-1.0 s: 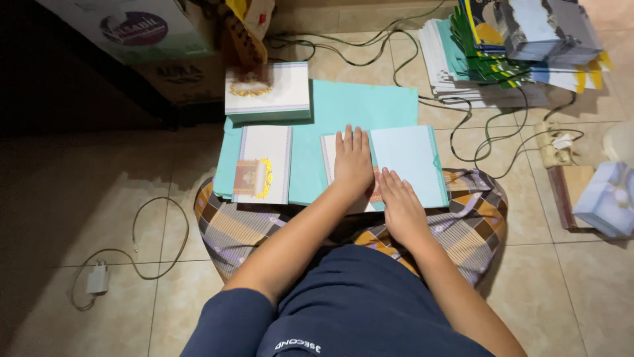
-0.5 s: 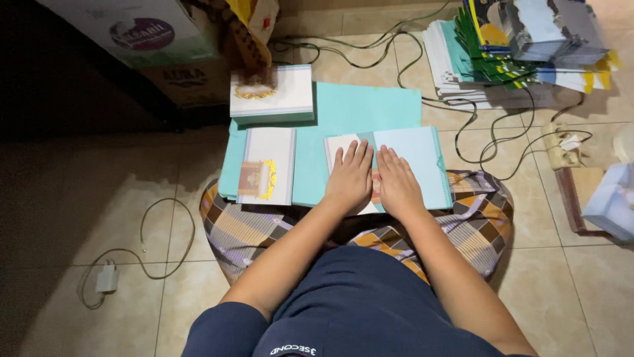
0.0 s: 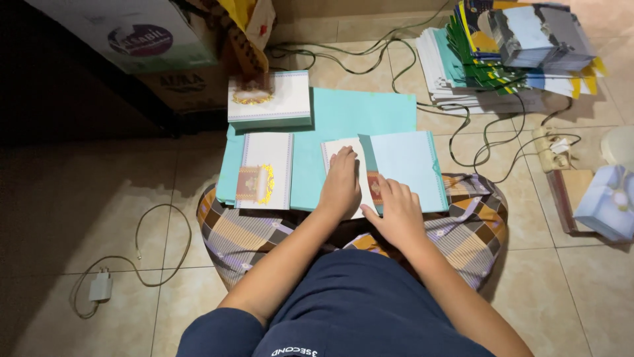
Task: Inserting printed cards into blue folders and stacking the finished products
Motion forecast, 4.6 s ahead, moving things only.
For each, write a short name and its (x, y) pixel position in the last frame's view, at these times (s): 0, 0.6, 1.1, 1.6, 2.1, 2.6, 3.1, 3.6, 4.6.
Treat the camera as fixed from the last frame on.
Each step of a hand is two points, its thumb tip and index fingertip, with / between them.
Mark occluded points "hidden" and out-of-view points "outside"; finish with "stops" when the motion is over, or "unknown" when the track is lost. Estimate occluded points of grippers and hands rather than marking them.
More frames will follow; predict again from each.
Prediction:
left hand: (355, 169)/(356, 154) (375, 181)/(374, 173) (366, 177)/(367, 154) (363, 172)/(357, 147) (364, 171)/(358, 147) (364, 171)/(357, 146) (363, 169)/(356, 145) (361, 164)/(359, 141) (370, 169)/(365, 145)
right hand: (362, 207)/(379, 177) (395, 192)/(392, 167) (381, 203)/(377, 179) (383, 203)/(374, 181) (373, 166)/(367, 145) (377, 178)/(369, 156) (383, 200)/(375, 177) (374, 171)/(368, 151) (386, 218)/(378, 193)

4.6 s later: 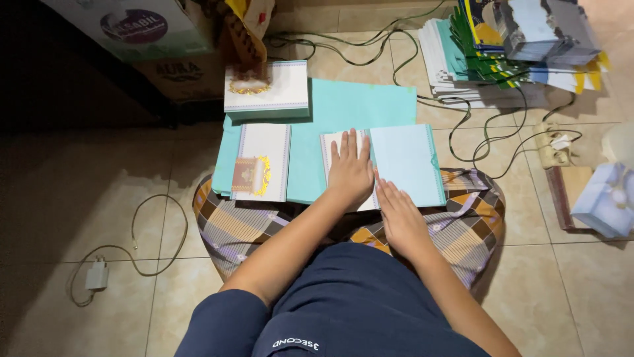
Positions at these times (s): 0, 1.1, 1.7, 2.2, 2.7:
printed card in teal folder: (350, 171) (264, 165) (263, 162) (251, 171) (254, 166)
large teal paper work mat: (347, 105) (347, 105) (341, 110) (328, 101) (328, 99)
stack of unfolded blue folders: (403, 164) (403, 164) (377, 169) (360, 164) (363, 161)
thin stack of folded printed cards: (261, 162) hidden (262, 166) (251, 174) (254, 169)
thick stack of printed cards: (266, 89) (266, 89) (266, 90) (246, 92) (247, 90)
left hand: (369, 162)/(365, 138) (251, 182)/(252, 173) (249, 152)/(219, 145) (237, 166)/(215, 169) (236, 160)/(218, 167)
right hand: (384, 212)/(376, 187) (383, 201)/(382, 201) (416, 169)/(420, 165) (402, 165)/(405, 156) (403, 165)/(402, 157)

